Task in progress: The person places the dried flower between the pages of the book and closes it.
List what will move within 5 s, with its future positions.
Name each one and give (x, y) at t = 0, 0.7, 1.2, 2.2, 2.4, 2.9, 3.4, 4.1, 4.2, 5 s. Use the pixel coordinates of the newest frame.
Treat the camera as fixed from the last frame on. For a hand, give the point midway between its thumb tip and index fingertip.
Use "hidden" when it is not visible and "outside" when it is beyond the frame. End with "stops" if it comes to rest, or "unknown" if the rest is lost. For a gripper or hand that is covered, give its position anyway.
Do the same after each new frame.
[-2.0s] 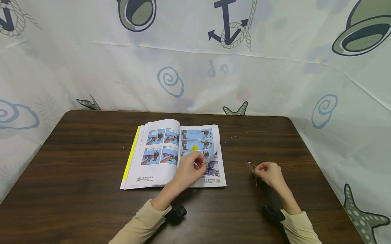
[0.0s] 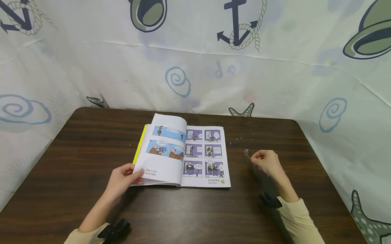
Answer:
pale purple dried flower sprig: (248, 155) (223, 145) (213, 145) (205, 152) stops
left hand: (138, 172) (133, 176) (132, 181) (133, 179) (135, 179) (138, 174) (160, 164) (196, 165) (201, 166) (225, 180)
right hand: (248, 159) (223, 148) (211, 148) (201, 152) (201, 152) (203, 149) (219, 144) (244, 148) (247, 149) (265, 162)

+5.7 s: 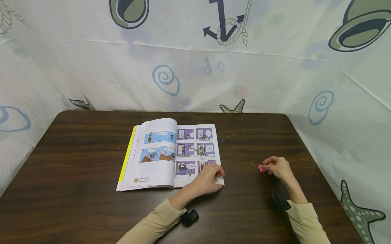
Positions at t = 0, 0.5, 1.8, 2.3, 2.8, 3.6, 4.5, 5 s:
bright pink dried flower: (261, 168) (261, 168) (257, 159) (246, 151) (233, 145) (213, 141) (196, 146) (195, 148)
left hand: (217, 181) (217, 181) (204, 166) (187, 160) (165, 160) (130, 167) (120, 177) (122, 179)
right hand: (257, 166) (257, 167) (254, 156) (243, 148) (229, 143) (209, 139) (192, 143) (190, 145)

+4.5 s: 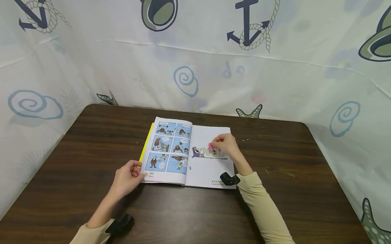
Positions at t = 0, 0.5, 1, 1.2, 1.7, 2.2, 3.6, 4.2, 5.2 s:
comic book with yellow cover: (188, 154) (189, 154) (188, 154) (188, 154) (188, 154) (188, 154) (187, 152) (196, 150) (212, 155)
left hand: (137, 170) (139, 172) (139, 174) (137, 174) (135, 177) (133, 179) (173, 169) (180, 170) (195, 175)
right hand: (207, 144) (205, 146) (205, 147) (205, 146) (206, 143) (210, 141) (224, 139) (233, 141) (226, 151)

